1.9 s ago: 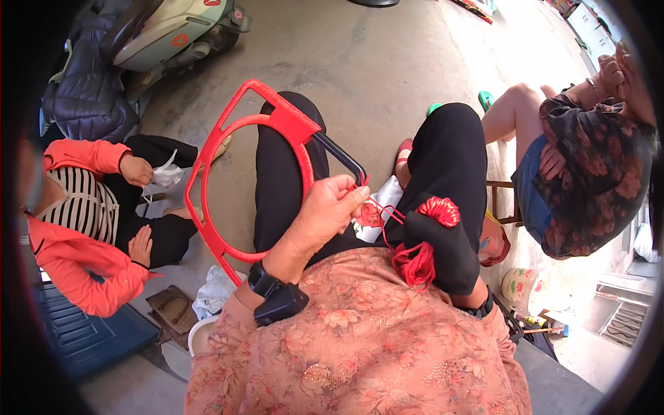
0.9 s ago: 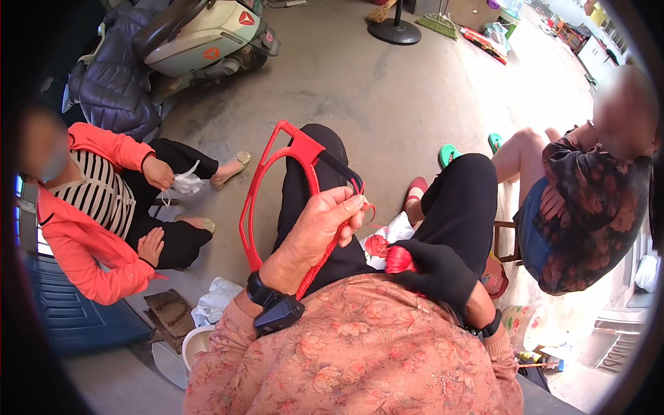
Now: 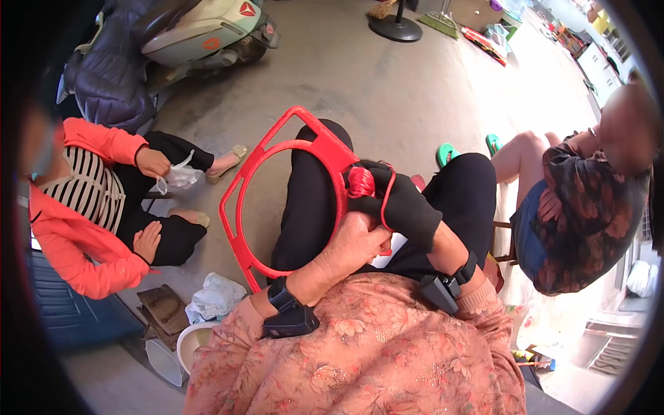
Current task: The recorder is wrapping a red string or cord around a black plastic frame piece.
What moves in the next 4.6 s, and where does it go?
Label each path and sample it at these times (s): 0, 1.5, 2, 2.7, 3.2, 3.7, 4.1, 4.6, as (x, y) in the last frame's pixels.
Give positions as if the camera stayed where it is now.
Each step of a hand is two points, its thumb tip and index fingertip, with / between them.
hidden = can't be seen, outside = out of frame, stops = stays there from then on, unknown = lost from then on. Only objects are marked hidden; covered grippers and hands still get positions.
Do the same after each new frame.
bundle of red cord: (362, 187) (411, 224) (428, 241) (501, 286) (457, 252) (413, 238) (425, 220) (421, 203)
left hand: (397, 222)/(396, 231) (387, 213)/(387, 219) (388, 209)/(383, 209) (390, 204)/(388, 208) (390, 210)/(391, 213) (385, 213)/(387, 213) stops
right hand: (354, 205)/(353, 164) (390, 221)/(395, 209) (410, 247)/(412, 231) (483, 301)/(485, 282) (445, 250)/(448, 228) (396, 236)/(392, 227) (403, 214)/(407, 205) (411, 195)/(415, 187)

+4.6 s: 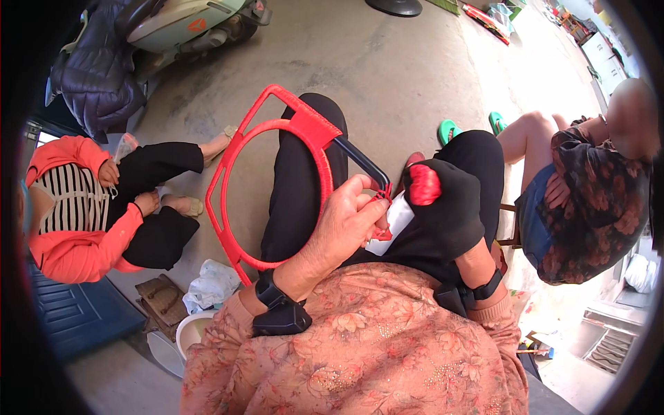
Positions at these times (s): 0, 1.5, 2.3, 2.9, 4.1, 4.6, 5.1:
bundle of red cord: (422, 189) (411, 209) (420, 221) (426, 238) (444, 228) (443, 232) (493, 220)
left hand: (385, 199)/(382, 195) (386, 203)/(386, 199) (387, 201)/(387, 197) (385, 201)/(383, 199) (392, 212)/(393, 206) (394, 208)/(394, 212) (388, 209)/(387, 217)
right hand: (411, 180)/(415, 170) (391, 217)/(398, 196) (399, 224)/(399, 191) (407, 231)/(408, 231) (468, 194)/(456, 199) (443, 213)/(440, 221) (511, 185)/(495, 178)

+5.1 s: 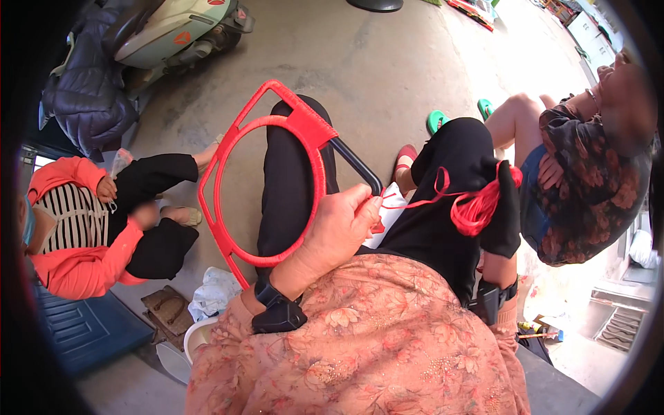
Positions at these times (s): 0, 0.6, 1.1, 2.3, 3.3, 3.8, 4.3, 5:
bundle of red cord: (485, 203) (349, 155) (344, 160) (494, 219) (404, 206) (405, 227) (412, 223) (415, 214)
left hand: (378, 200)/(378, 208) (349, 182)/(331, 155) (345, 189)/(311, 138) (371, 209)/(364, 198) (374, 201)/(371, 205) (374, 200)/(373, 200) (373, 197)/(373, 197) (368, 196)/(372, 196)
right hand: (499, 167)/(484, 161) (370, 183)/(356, 161) (368, 202)/(352, 171) (519, 191)/(498, 182) (381, 206)/(378, 196) (389, 234)/(384, 207) (395, 227)/(394, 203) (391, 216)/(392, 180)

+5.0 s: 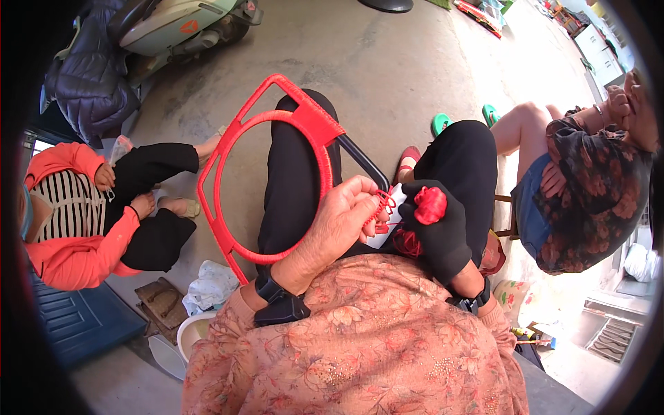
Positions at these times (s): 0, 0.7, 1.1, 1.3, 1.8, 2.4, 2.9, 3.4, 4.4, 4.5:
bundle of red cord: (422, 216) (439, 235) (432, 233) (430, 237) (524, 246) (474, 225) (357, 180) (456, 219) (419, 212) (420, 211)
left hand: (376, 195)/(379, 196) (382, 202)/(382, 200) (389, 207)/(387, 207) (391, 205)/(388, 208) (373, 180)/(366, 193) (371, 189)/(371, 179) (359, 186)/(354, 175) (377, 200)/(369, 193) (379, 195)/(380, 204) (380, 195)/(380, 203)
right hand: (398, 216)/(401, 180) (415, 239)/(422, 231) (410, 222)/(411, 233) (410, 227)/(413, 240) (551, 233)/(543, 225) (370, 245)/(369, 219) (387, 192)/(401, 141) (450, 213)/(449, 192) (400, 206)/(396, 200) (402, 204)/(398, 198)

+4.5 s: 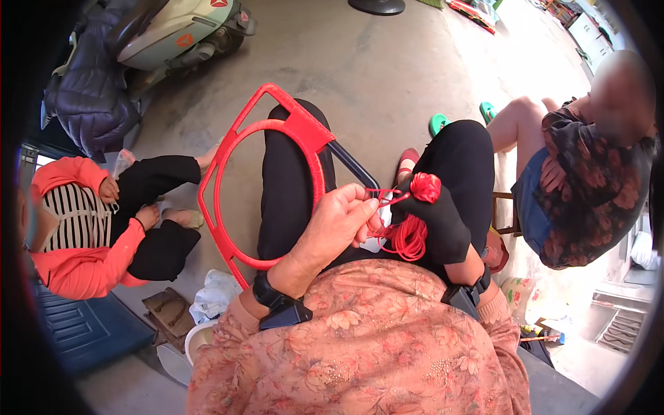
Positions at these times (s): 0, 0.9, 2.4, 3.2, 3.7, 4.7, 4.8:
bundle of red cord: (416, 213) (468, 257) (433, 231) (348, 169) (342, 162) (527, 253) (512, 248)
left hand: (375, 199)/(376, 207) (368, 193)/(374, 200) (389, 206)/(383, 216) (349, 186)/(335, 160) (327, 185)/(312, 152) (375, 201)/(376, 206) (376, 200)/(378, 206)
right hand: (397, 207)/(394, 201) (458, 254)/(460, 243) (429, 206)/(424, 216) (376, 197)/(362, 169) (367, 200)/(351, 173) (552, 245)/(543, 233) (519, 235)/(511, 225)

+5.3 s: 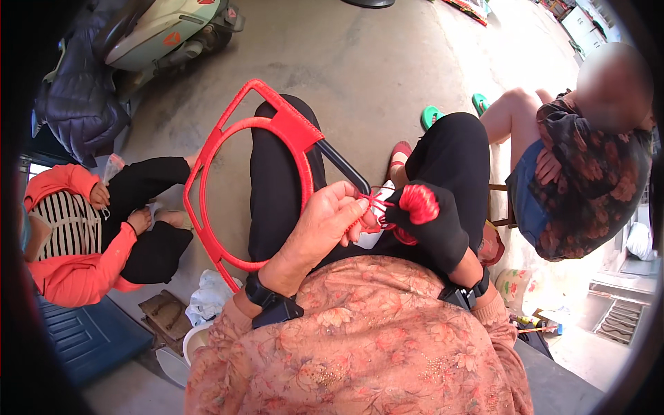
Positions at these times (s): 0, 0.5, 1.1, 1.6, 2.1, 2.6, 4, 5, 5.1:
red-wrapped plastic frame: (268, 188) (267, 188) (268, 187) (265, 187) (291, 184) (294, 183) (291, 157) (285, 167) (287, 167)
bundle of red cord: (417, 210) (427, 246) (455, 239) (475, 231) (438, 266) hidden (421, 266) stops
left hand: (364, 198)/(366, 206) (368, 197)/(367, 202) (375, 202)/(373, 203) (372, 188)/(377, 195) (389, 204)/(394, 216) (392, 208)/(389, 216) (375, 194)/(377, 173) (373, 188)/(367, 182) (377, 182)/(376, 184)
right hand: (388, 211)/(391, 204) (416, 256)/(416, 234) (447, 244)/(436, 235) (460, 224)/(456, 209) (424, 229)/(428, 202) (395, 231)/(403, 206) (387, 193)/(394, 180) (390, 180)/(389, 171) (395, 181)/(393, 174)

